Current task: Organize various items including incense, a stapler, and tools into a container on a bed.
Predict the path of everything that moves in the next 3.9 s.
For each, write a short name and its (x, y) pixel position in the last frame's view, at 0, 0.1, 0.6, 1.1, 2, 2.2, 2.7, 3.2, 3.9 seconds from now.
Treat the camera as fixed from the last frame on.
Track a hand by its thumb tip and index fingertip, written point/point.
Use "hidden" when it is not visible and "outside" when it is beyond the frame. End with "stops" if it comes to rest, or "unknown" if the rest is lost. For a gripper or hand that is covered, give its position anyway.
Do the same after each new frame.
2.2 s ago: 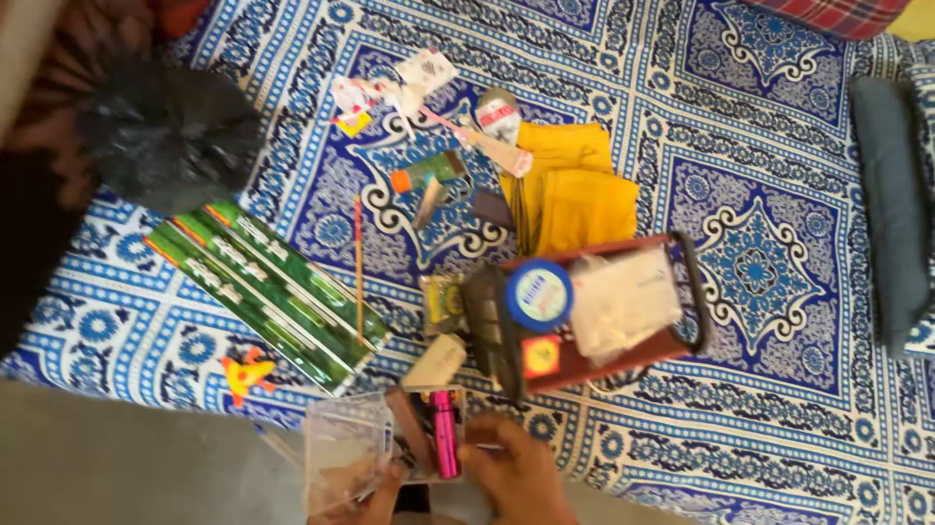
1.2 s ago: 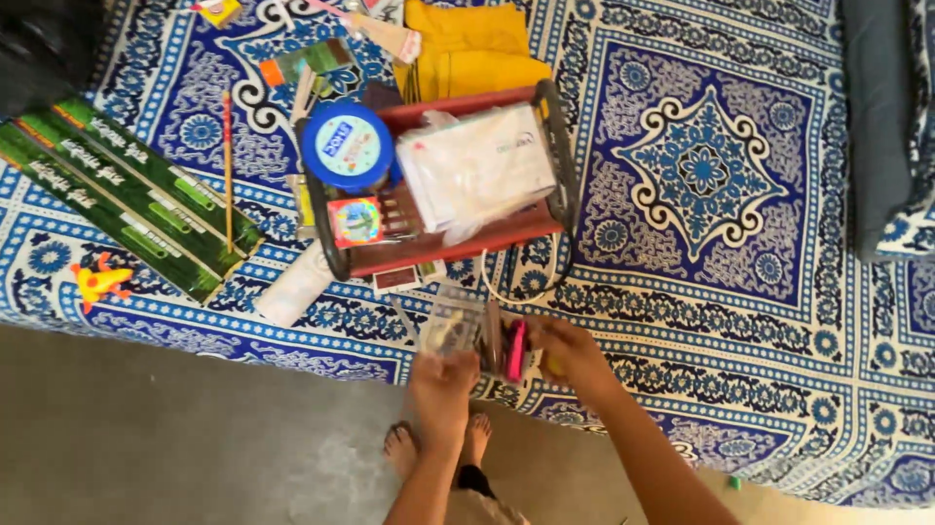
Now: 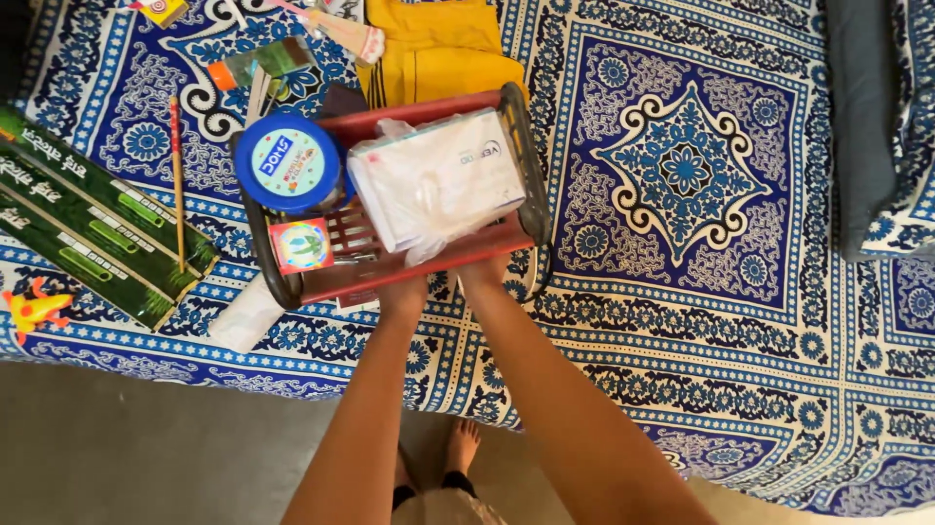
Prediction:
thin grey stick-like tool: hidden hidden hidden hidden (456, 343) (426, 301) hidden hidden hidden
left hand: (424, 247)/(424, 239) (427, 246)/(430, 242) (428, 255)/(420, 247) (424, 262)/(425, 268) (383, 400)/(371, 373) (326, 370)/(313, 339) (194, 417)/(186, 403) (46, 331)/(41, 309) outside
right hand: (461, 218)/(497, 196) (470, 219)/(499, 198) (440, 240)/(456, 221) (447, 245)/(454, 249) (471, 352)/(465, 341) (429, 308)/(417, 296) (392, 319)/(370, 288) (150, 293)/(167, 292) (222, 230)/(237, 211)

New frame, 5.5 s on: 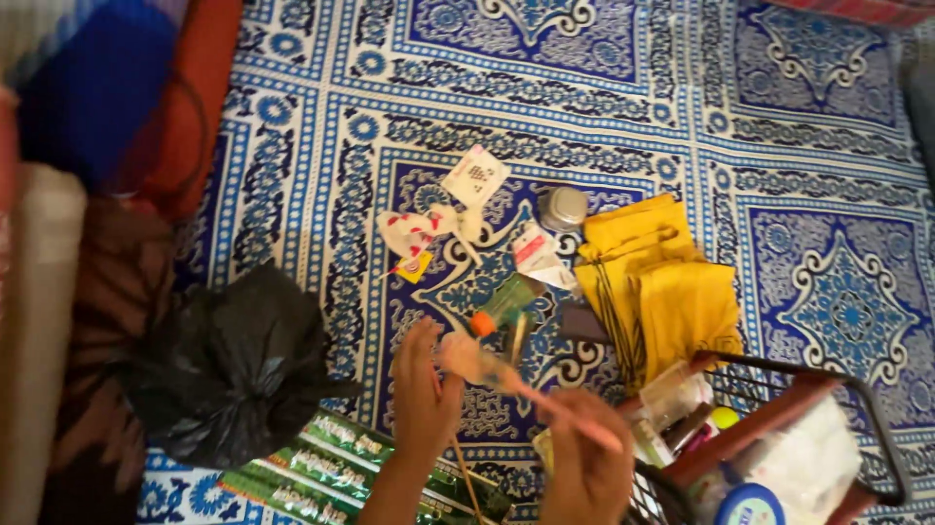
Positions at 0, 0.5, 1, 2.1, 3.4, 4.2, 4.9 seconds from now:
pink-handled brush: (514, 384) (706, 449) (924, 524) outside outside outside outside
white packet with red label: (539, 257) (548, 251) (570, 279) (769, 470) hidden hidden hidden
blue-lidded DOMS jar: (751, 509) (751, 509) (751, 509) (692, 506) (681, 504) (661, 512) (676, 521)
left hand: (456, 362)/(442, 329) (536, 281)/(534, 259) (557, 283)/(556, 272) outside/(710, 454) outside/(671, 458) outside/(658, 466) outside/(687, 474)

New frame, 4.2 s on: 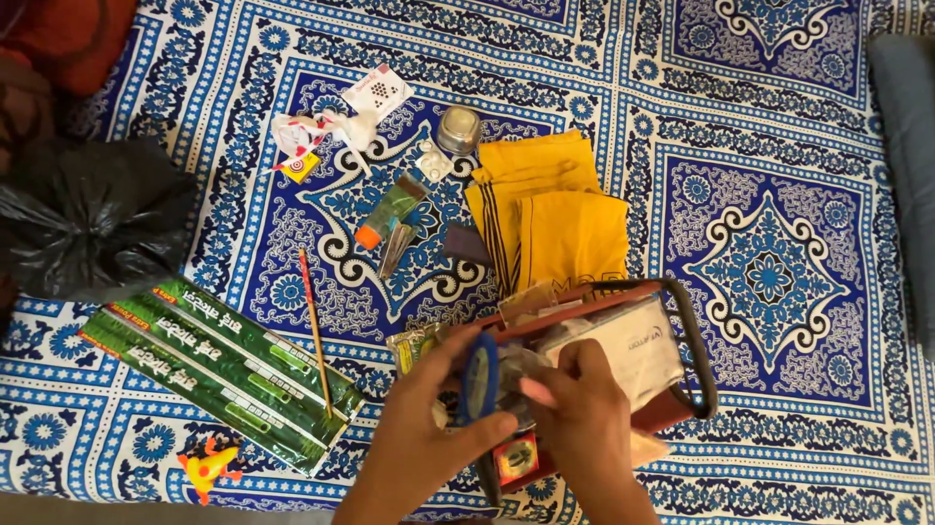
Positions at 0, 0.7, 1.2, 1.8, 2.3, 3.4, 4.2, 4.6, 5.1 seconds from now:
pink-handled brush: (592, 420) (631, 436) (605, 400) (581, 390) (582, 391) (509, 173) (582, 118) (859, 432) outside
blue-lidded DOMS jar: (482, 382) (493, 391) (516, 378) (506, 373) (500, 379) hidden hidden (527, 434) (527, 434)
white bindi card: (377, 93) (377, 93) (377, 93) (377, 93) (377, 93) (384, 108) (459, 41) (776, 294) outside
small yellow packet: (299, 165) (299, 165) (299, 165) (299, 165) (299, 165) (299, 165) hidden hidden (416, 523)
white cloth with red spots and strings: (297, 134) (297, 134) (297, 134) (297, 134) (297, 134) (297, 134) (306, 174) (288, 218) (288, 218)
left hand: (509, 419)/(475, 331) (529, 445)/(495, 336) (543, 427)/(528, 334) (543, 413)/(507, 334) (538, 424)/(507, 341) unknown
right hand: (525, 387)/(530, 364) (514, 394)/(517, 356) (555, 387)/(556, 360) (535, 385)/(535, 358) (531, 391)/(531, 364) (410, 139)/(430, 121) (528, 76)/(549, 80) (828, 339)/(846, 363) outside

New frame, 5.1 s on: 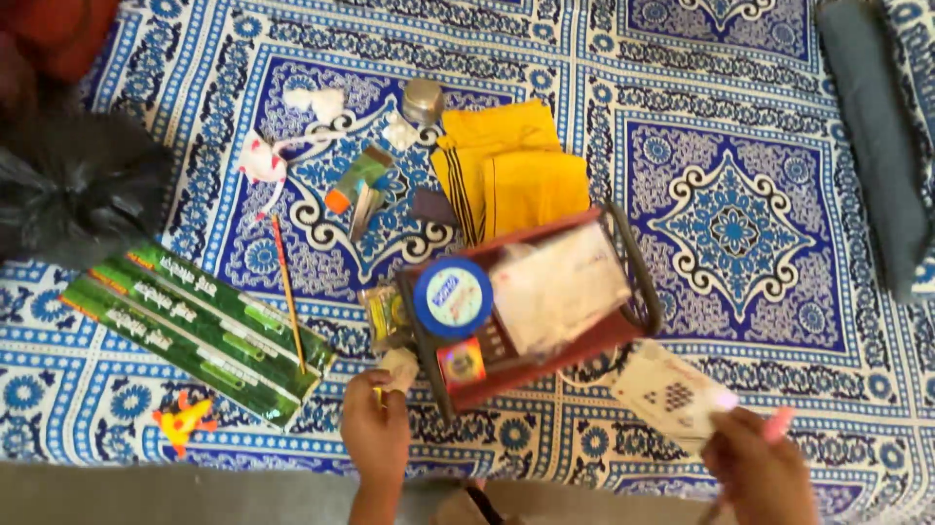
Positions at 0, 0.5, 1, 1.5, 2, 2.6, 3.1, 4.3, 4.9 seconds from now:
pink-handled brush: (752, 459) (610, 461) (567, 361) (551, 368) (580, 372) (577, 376) (557, 373) (421, 449) (276, 379)
white bindi card: (672, 395) (577, 381) (546, 308) (544, 314) (572, 322) (568, 322) hidden hidden hidden
small yellow packet: (380, 395) outside outside outside hidden hidden hidden hidden (238, 382)
left hand: (386, 392)/(384, 378) (403, 518)/(404, 505) outside (439, 518)/(442, 507) (551, 344)/(546, 328) (557, 301)/(554, 300) (548, 304)/(545, 302) (405, 470)/(398, 463) (280, 372)/(284, 365)
right hand: (725, 417)/(715, 425) (610, 383)/(615, 391) (568, 298)/(572, 299) (569, 302)/(572, 313) (582, 303)/(581, 321) (576, 315)/(579, 311) (564, 296)/(573, 301) (425, 454)/(423, 432) (310, 304)/(318, 282)

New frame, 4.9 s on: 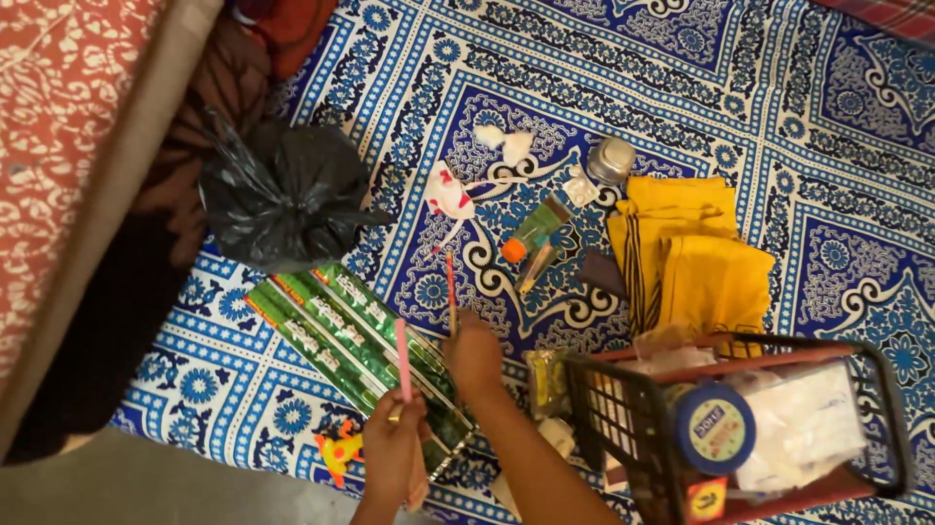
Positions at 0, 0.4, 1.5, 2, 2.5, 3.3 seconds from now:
pink-handled brush: (409, 408) (407, 387) (468, 300) (536, 403) (562, 472) outside
small yellow packet: (394, 416) (396, 389) hidden (520, 424) (551, 497) outside
white cloth with red spots and strings: (449, 193) (449, 193) (455, 246) (507, 332) stops
green tube with orange cap: (536, 229) (534, 224) hidden hidden outside hidden
left hand: (415, 403)/(416, 395) (417, 378)/(417, 376) (462, 314)/(457, 276) (545, 418)/(539, 412) (581, 477)/(571, 466) outside/(541, 518)
right hand: (446, 337)/(457, 316) (497, 272)/(496, 255) unknown

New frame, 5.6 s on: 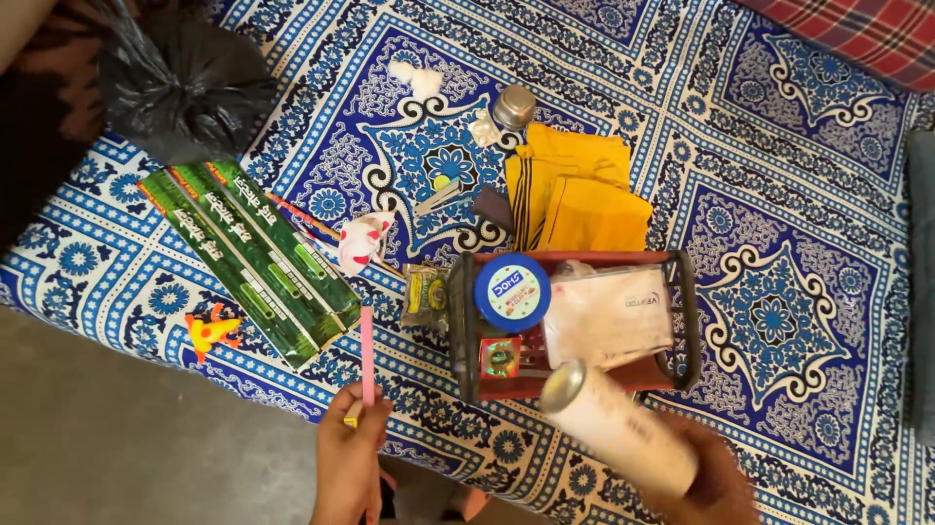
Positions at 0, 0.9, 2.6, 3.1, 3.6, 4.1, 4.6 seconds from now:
pink-handled brush: (368, 397) (423, 432) hidden hidden hidden (572, 438) (596, 407)
small yellow packet: (352, 416) (409, 467) hidden hidden hidden (551, 463) (572, 432)
white cylindrical bottle: hidden (605, 389) hidden (575, 375) stops
small silver blister pack: (484, 130) (484, 130) (488, 138) (486, 155) (595, 323) (579, 342) (584, 312)
white box wrapped in plastic: (606, 315) (606, 315) (606, 315) (606, 315) (606, 315) (580, 320) (581, 301)
left hand: (385, 404)/(378, 391) (453, 425)/(435, 424) unknown

